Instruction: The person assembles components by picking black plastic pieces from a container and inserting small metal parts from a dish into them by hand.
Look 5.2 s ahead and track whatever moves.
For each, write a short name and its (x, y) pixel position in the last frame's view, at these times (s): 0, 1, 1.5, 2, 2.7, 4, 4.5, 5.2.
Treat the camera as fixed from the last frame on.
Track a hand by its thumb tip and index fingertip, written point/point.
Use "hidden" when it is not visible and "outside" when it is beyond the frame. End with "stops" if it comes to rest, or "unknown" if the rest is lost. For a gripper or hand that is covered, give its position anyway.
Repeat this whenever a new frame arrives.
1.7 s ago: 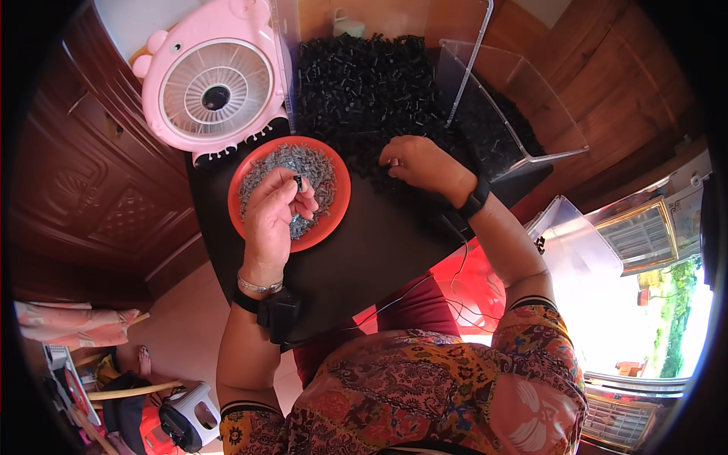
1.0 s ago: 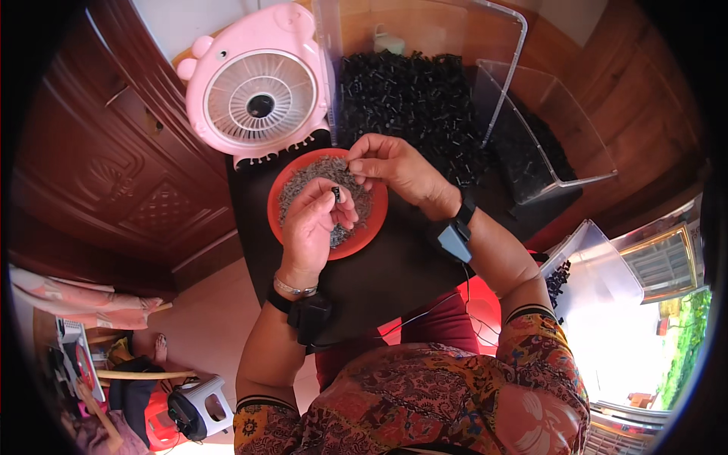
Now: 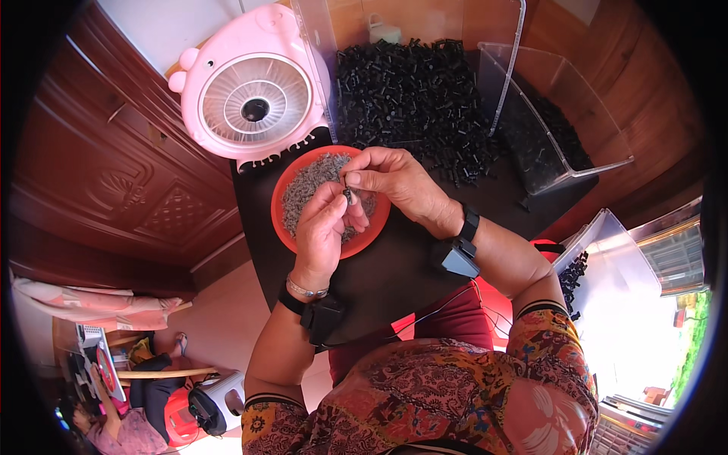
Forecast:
small black plastic piece: (347, 195) (343, 201) (340, 189) (345, 199) (521, 98) hidden hidden hidden
small black plastic piece: hidden hidden hidden hidden hidden hidden (346, 183) (322, 184)
left hand: (338, 195)/(352, 197) (332, 198)/(350, 200) (331, 195)/(345, 192) (332, 196)/(345, 194) (317, 192)/(340, 197) (325, 189)/(341, 195) (330, 186)/(342, 181) (316, 186)/(325, 182)
right hand: (352, 175)/(346, 176) (347, 186)/(339, 187) (348, 197)/(335, 176) (345, 220)/(339, 185) (483, 78)/(489, 74) (432, 153)/(431, 150) (355, 184)/(351, 176) (350, 195)/(348, 186)

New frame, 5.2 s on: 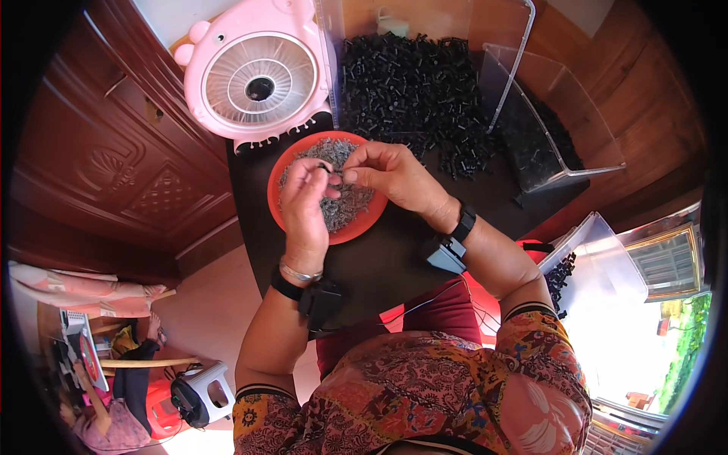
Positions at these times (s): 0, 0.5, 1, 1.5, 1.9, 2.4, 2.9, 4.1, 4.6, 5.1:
small black plastic piece: (324, 167) (314, 166) (306, 166) (322, 172) (334, 178) (350, 184) (355, 186) stops
left hand: (318, 168)/(327, 165) (305, 166)/(314, 165) (298, 164)/(309, 164) unknown
right hand: (351, 180)/(349, 171) (350, 200)/(347, 193) (347, 202)/(342, 188) (348, 199)/(347, 191) (346, 206)/(343, 198) (356, 164)/(361, 183) (355, 176)/(370, 183) (444, 191)/(438, 187) (421, 173)/(418, 165) (359, 157)/(352, 156)

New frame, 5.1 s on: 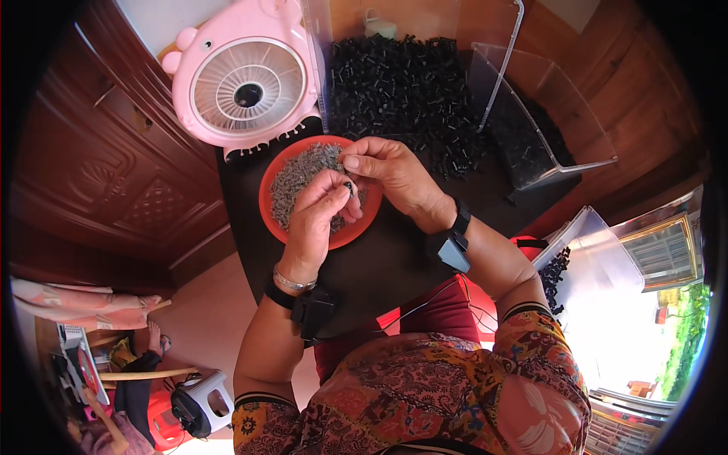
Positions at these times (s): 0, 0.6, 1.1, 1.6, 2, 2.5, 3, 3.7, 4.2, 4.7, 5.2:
small black plastic piece: (348, 187) (347, 186) (346, 185) (345, 184) (345, 187) (337, 180) (336, 181) (335, 186) (339, 186) (341, 191) (560, 80)
left hand: (343, 183)/(352, 190) (343, 186)/(351, 194) (345, 188)/(350, 194) (340, 188)/(349, 193) (342, 188)/(350, 196) (330, 185)/(339, 184) (328, 184)/(340, 183) (327, 185)/(340, 183) (333, 183)/(346, 177) (327, 185)/(345, 180) (321, 177)/(339, 178)
right hand: (349, 161)/(342, 160) (347, 172)/(337, 175) (350, 179)/(341, 176) (350, 178)/(341, 176) (350, 177)/(342, 177) (343, 204)/(332, 178) (341, 203)/(334, 176) (340, 201)/(334, 176) (342, 204)/(331, 172) (339, 202)/(333, 180) (537, 74)/(557, 55)

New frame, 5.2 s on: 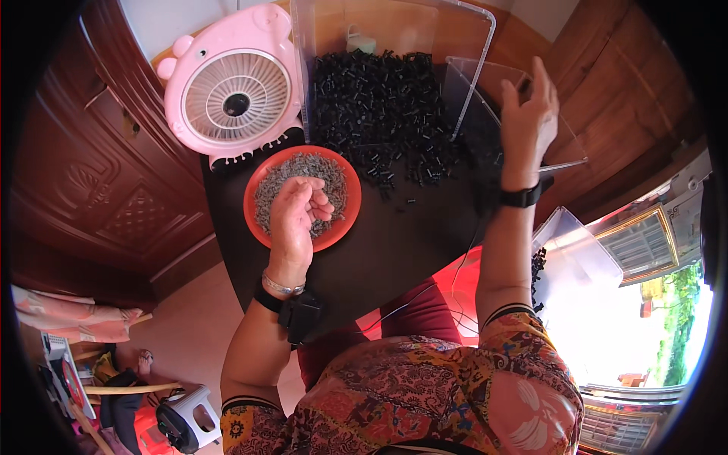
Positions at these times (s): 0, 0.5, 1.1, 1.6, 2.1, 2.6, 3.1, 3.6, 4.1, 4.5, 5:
small black plastic piece: hidden hidden hidden (312, 177) (313, 190) (312, 188) (302, 186) (295, 183) (290, 184) (319, 194) (304, 190)
left hand: (302, 184)/(318, 185) (301, 183)/(316, 187) (302, 182)/(317, 187) (299, 182)/(309, 185) (303, 187)/(311, 193) (301, 188)/(313, 189) (295, 185)/(305, 188) (285, 182)/(299, 186) (283, 181)/(297, 186) (317, 192)/(323, 200) (324, 199)/(327, 199)
right hand: (503, 83)/(522, 64) (390, 180)/(386, 177) (393, 168)/(388, 163) (323, 183)/(311, 165) (323, 193)/(312, 181) (319, 200)/(317, 180) (325, 199)/(318, 180) (325, 212)/(323, 205) (318, 182)/(323, 189) (320, 175)/(325, 190) (317, 189)/(333, 199)

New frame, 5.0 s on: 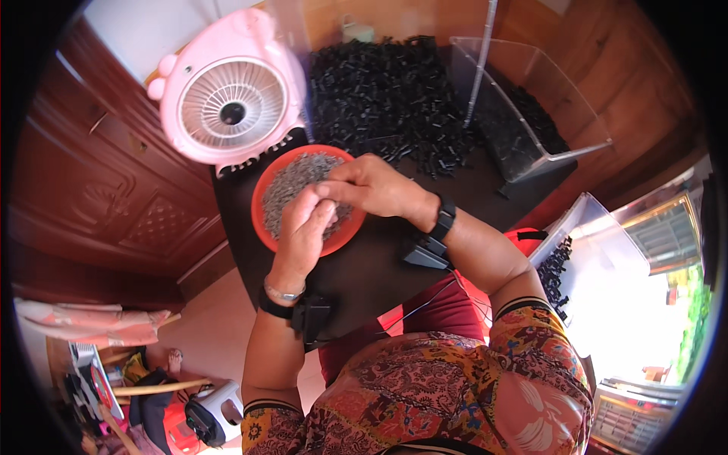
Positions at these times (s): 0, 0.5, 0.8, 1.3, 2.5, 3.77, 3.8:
small black plastic piece: (308, 193) (289, 191) (314, 196) (328, 197) hidden (323, 200) (323, 200)
left hand: (330, 200)/(334, 199) (288, 188)/(302, 191) (307, 195)/(321, 197) (319, 195)/(332, 199) (317, 194)/(331, 199) (313, 198)/(325, 197) (313, 197)/(325, 196)
right hand: (321, 191)/(340, 199) (379, 130)/(390, 139) (430, 179)/(430, 173) (405, 181)/(402, 174) (328, 181)/(320, 184) (323, 214)/(323, 190) (323, 213)/(323, 190)

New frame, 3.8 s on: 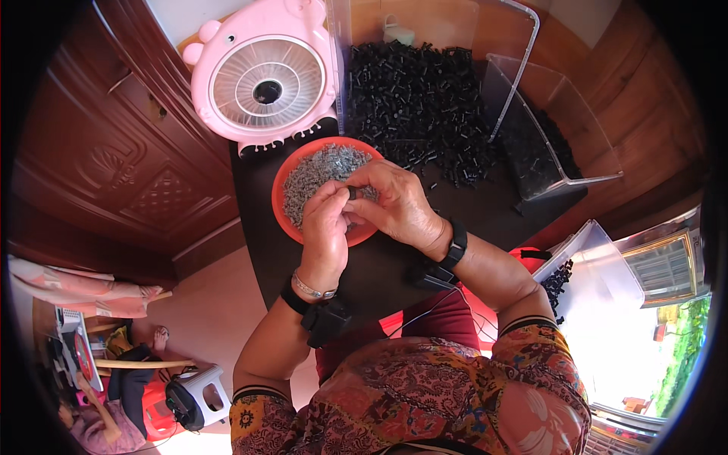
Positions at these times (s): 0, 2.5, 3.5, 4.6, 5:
small black plastic piece: hidden hidden (347, 179) (340, 180) (319, 174)
right hand: (350, 206)/(354, 183) (419, 154)/(415, 152) (357, 184)/(348, 175) (346, 193)/(341, 174) (365, 209)/(359, 199)

